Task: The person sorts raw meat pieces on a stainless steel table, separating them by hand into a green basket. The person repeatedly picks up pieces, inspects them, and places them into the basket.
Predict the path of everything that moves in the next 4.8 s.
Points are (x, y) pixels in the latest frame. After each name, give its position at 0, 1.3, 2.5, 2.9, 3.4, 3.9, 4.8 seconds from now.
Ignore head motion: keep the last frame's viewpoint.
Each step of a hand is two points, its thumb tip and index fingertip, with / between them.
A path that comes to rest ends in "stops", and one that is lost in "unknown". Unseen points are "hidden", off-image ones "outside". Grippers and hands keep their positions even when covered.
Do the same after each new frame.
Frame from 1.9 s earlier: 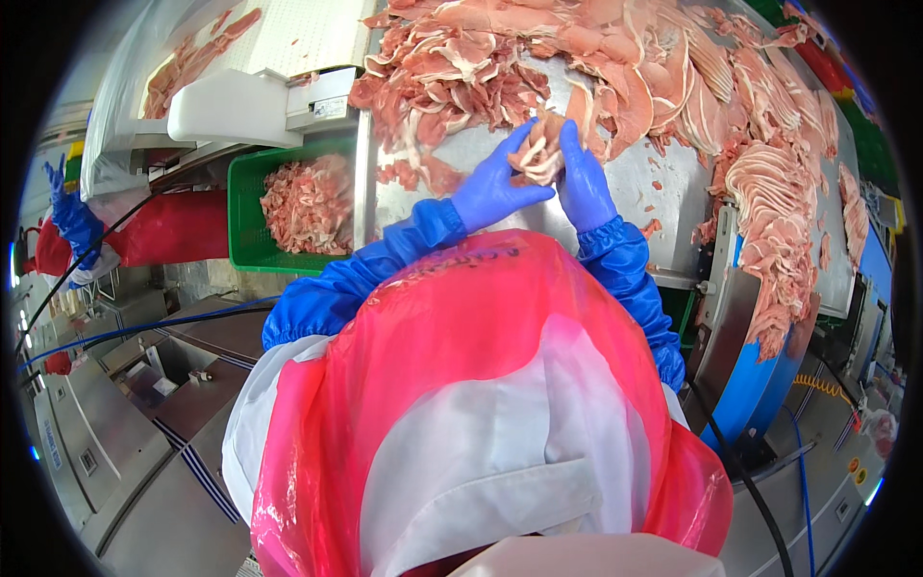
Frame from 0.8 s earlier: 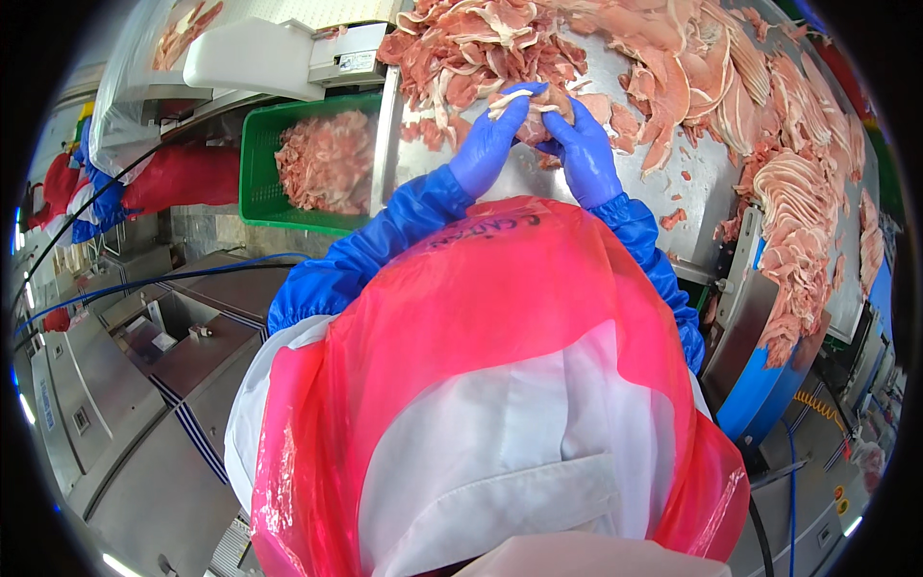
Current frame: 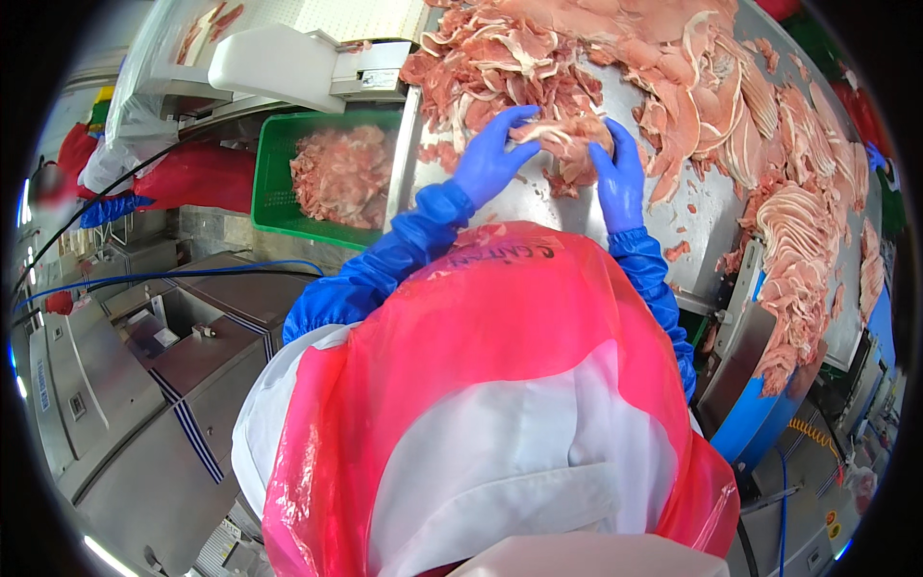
small fatty meat scrap: hidden hidden hidden hidden (617, 171) (624, 237) hidden
left hand: (539, 145)/(532, 113) (498, 176)/(492, 140) (533, 164)/(541, 176) (521, 174)/(532, 191) (484, 158)/(496, 169) (619, 222)/(630, 195) (540, 94)/(538, 90)
right hand: (596, 143)/(607, 125) (581, 91)/(596, 84) (538, 139)/(523, 121) (606, 89)/(617, 86) (615, 173)/(629, 155) (624, 229)/(612, 212) (645, 249)/(659, 235)

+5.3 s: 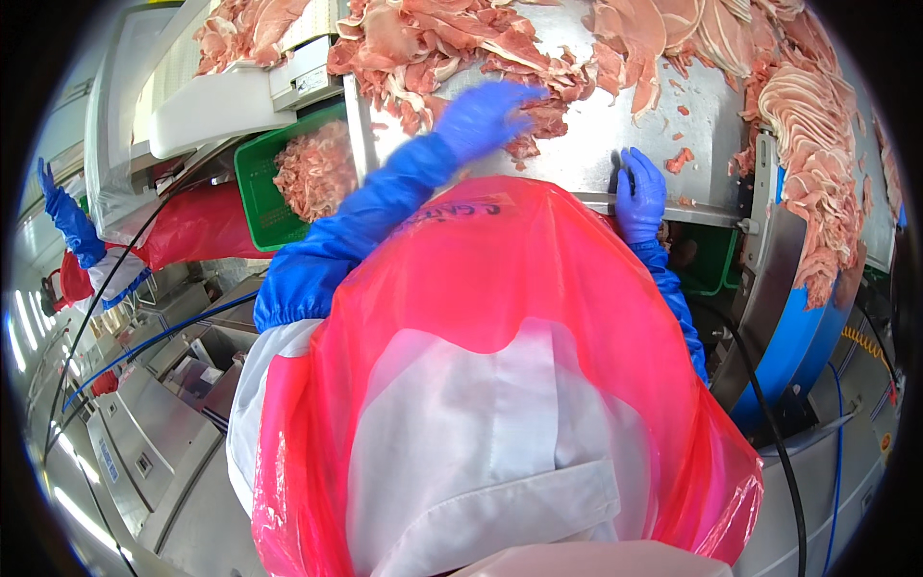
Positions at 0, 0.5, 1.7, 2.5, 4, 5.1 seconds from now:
left hand: (530, 123)/(539, 96) (513, 73)/(508, 66) (463, 61)/(436, 30) (504, 125)/(506, 94) (395, 5)/outside (476, 92)/(457, 48)
right hand: (624, 173)/(624, 154) (610, 153)/(613, 134) (537, 97)/(548, 50) (560, 177)/(543, 163) (521, 70)/(523, 64) (697, 238)/(722, 239)

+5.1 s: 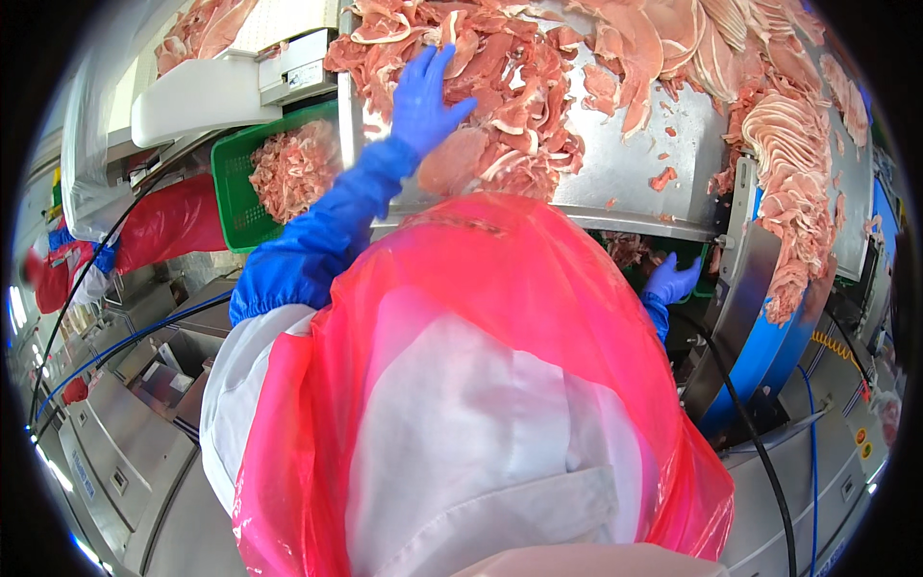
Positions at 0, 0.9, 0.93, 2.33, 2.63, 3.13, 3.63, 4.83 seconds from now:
bunch of pink meat slices with white fat: hidden hidden hidden (349, 66) (349, 66) (376, 4) hidden hidden
left hand: (475, 101)/(462, 55) outside outside (422, 80)/(427, 47) (440, 69)/(441, 47) outside outside outside
right hand: (674, 250)/(697, 252) (611, 187)/(628, 168) (611, 187)/(627, 169) (616, 188)/(628, 171) (614, 187)/(627, 170) (615, 190)/(627, 174) (619, 192)/(632, 178) outside

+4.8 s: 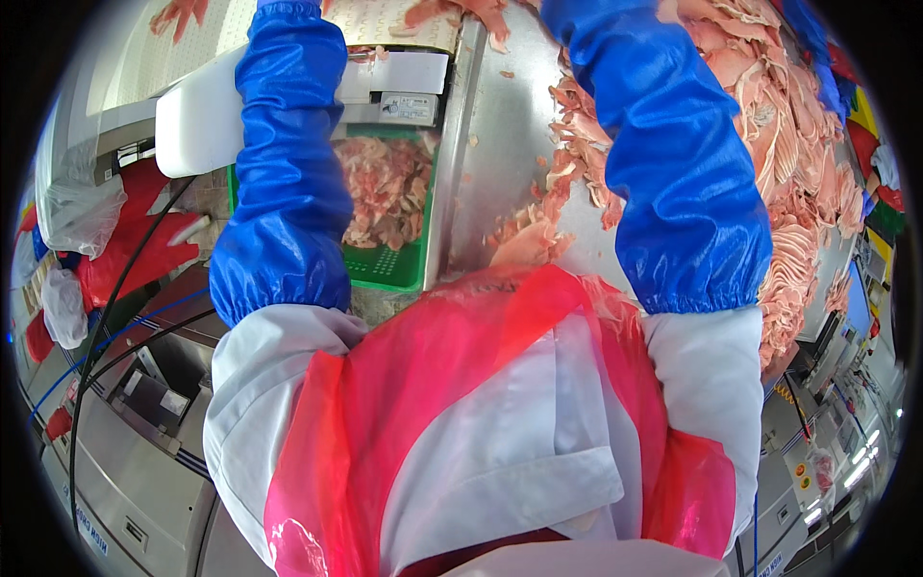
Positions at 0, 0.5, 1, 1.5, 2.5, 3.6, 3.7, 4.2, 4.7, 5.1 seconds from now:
left hand: outside (546, 244)/(575, 237) (566, 214)/(581, 193) (555, 209)/(568, 197) (520, 178)/(527, 155) outside outside (617, 169)/(633, 148) (538, 212)/(546, 173) (538, 214)/(547, 176)
right hand: outside (591, 149)/(609, 111) (551, 80)/(576, 57) (561, 94)/(586, 82) (585, 130)/(593, 128) (600, 155)/(607, 153) (602, 152)/(610, 149) (582, 134)/(592, 125) (590, 133)/(602, 125) (590, 134)/(603, 125)

